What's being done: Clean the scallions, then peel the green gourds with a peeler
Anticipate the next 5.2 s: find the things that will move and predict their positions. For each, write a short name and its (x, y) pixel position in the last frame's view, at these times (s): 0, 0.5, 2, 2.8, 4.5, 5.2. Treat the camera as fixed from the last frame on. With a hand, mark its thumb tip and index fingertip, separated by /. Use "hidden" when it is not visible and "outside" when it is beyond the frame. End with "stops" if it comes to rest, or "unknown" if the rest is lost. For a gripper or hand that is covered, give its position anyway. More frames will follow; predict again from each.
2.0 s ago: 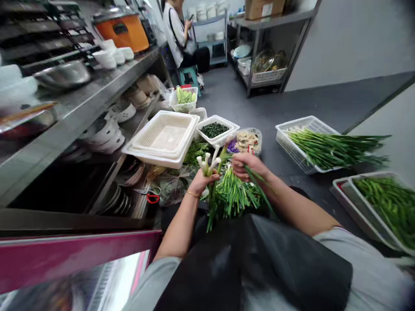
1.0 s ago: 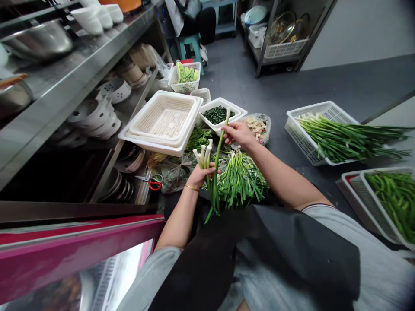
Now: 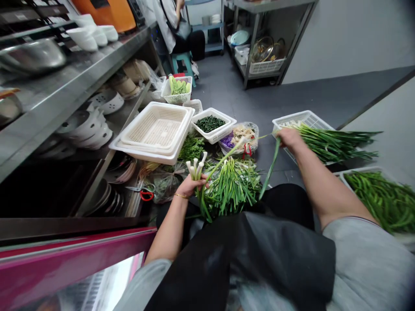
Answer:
bunch of peeled scallions: (196, 177) (201, 174) (182, 156) (212, 168) (212, 173) (202, 181)
scallion: hidden hidden hidden (226, 157) (222, 167) (218, 178)
left hand: (207, 181)/(209, 179) (211, 178)/(212, 176) (184, 155)/(188, 152) (225, 167)/(224, 164) (223, 175)/(223, 173) (211, 185)/(214, 180)
right hand: (275, 135)/(273, 141) (224, 130)/(223, 133) unknown

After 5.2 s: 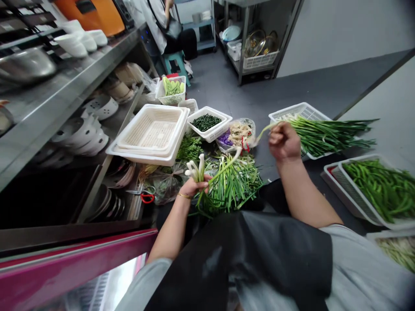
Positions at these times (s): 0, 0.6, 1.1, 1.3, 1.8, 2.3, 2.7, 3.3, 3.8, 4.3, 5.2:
bunch of peeled scallions: (198, 181) (201, 175) (174, 161) (172, 162) (208, 172) (199, 178) (205, 179) (202, 182) (187, 172) (189, 164) (207, 178)
scallion: (214, 177) (204, 166) hidden hidden hidden hidden hidden hidden hidden hidden hidden
scallion: hidden hidden hidden hidden (217, 161) (203, 165) (214, 163) (210, 170) hidden hidden hidden
scallion: hidden hidden hidden hidden hidden hidden hidden hidden hidden (235, 172) (219, 171)
left hand: (207, 184)/(211, 179) (209, 173)/(211, 173) (174, 161)/(181, 158) (174, 161)/(180, 160) (217, 173)/(216, 169) (208, 178)/(209, 174) (215, 178)/(215, 172) (211, 182)/(211, 177) (190, 169)/(191, 169) (194, 160)/(195, 161) (216, 183)/(216, 175)
right hand: (286, 120)/(279, 126) (201, 143)/(200, 142) unknown

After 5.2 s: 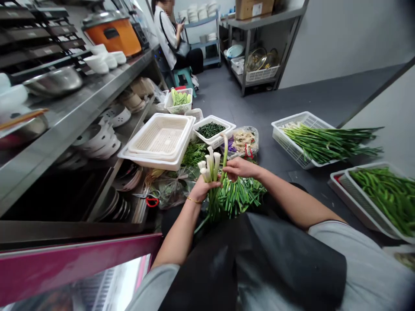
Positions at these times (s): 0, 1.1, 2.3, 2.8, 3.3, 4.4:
bunch of peeled scallions: (211, 179) (202, 186) (205, 182) stops
scallion: (223, 173) (214, 177) (213, 171) (214, 174) (215, 175) (211, 169)
left hand: (221, 184)/(220, 177) (207, 191)/(211, 187) (213, 182)/(214, 177) (213, 181)/(215, 173) (214, 183)/(214, 173) (213, 179)/(209, 176)
right hand: (221, 169)/(226, 175) (260, 146)/(261, 149) (217, 174)/(222, 176) (215, 177)/(219, 180) (218, 178)/(222, 178) (221, 152)/(219, 151)

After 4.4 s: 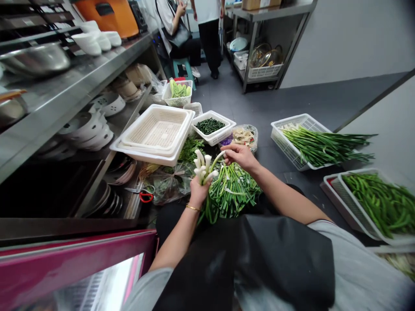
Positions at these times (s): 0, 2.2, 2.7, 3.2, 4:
scallion: hidden hidden (221, 167) (219, 158) (223, 161)
right hand: (224, 151)/(221, 150) (273, 167)/(272, 164) (241, 164)/(243, 166) (214, 166)/(216, 166) (222, 153)/(226, 159)

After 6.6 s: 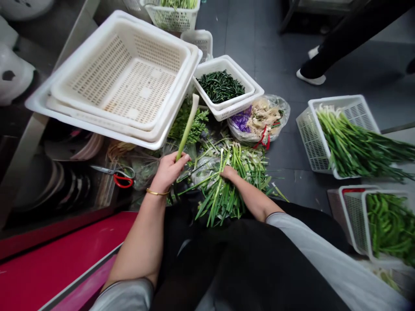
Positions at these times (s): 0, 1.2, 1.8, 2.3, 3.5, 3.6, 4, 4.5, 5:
scallion: (180, 151) (210, 232) (218, 238) (224, 247) (232, 196) (243, 203) (240, 205) (226, 226) (208, 222)
scallion: hidden (241, 242) (240, 247) (247, 258) (254, 196) (256, 195) (260, 200) (252, 210) (238, 209)
left hand: (189, 156)/(189, 160) (242, 252)/(238, 240) (250, 257)/(248, 242) (250, 260)/(252, 251) (256, 211)/(248, 198) (250, 205)/(248, 194) (257, 216)/(253, 208) (260, 247)/(251, 231) (243, 240)/(233, 224)
right hand: (219, 172)/(223, 171) (271, 228)/(259, 206) (264, 246)/(254, 223) (266, 256)/(265, 246) (267, 195)/(262, 197) (261, 199)/(263, 201) (278, 214)/(269, 206) (314, 191)/(308, 196) (301, 205)/(286, 170)

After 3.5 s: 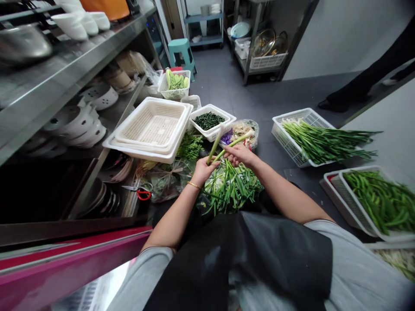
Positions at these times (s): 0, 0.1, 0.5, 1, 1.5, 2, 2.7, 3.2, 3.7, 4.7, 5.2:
scallion: (209, 159) (216, 161) (214, 162) (204, 163) (196, 162) (190, 161) (217, 156) (189, 158) (174, 156) (190, 163) (183, 167)
scallion: (219, 155) (220, 155) (221, 155) (219, 161) (211, 160) (203, 162) (226, 158) (192, 157) (179, 156) (193, 163) (188, 165)
thin scallion: hidden hidden hidden hidden hidden hidden hidden hidden (212, 177) (203, 164) (204, 167)
left hand: (221, 162)/(219, 161) (220, 163)/(219, 159) (223, 164)/(222, 163) (219, 166)/(220, 171) (211, 165)/(211, 170) (201, 164)/(205, 169) (223, 158)/(226, 164) (195, 158)/(201, 161) (187, 155)/(190, 156) (206, 167)/(210, 163) (200, 170)/(205, 163)
right hand: (221, 149)/(225, 157) (219, 152)/(225, 158) (226, 155)/(227, 159) (248, 148)/(249, 153) (237, 151)/(235, 144) (250, 156)/(249, 155) (243, 118)/(238, 131) (208, 139)/(211, 146) (206, 169)/(208, 170) (230, 167)/(236, 160) (234, 158)/(234, 159)

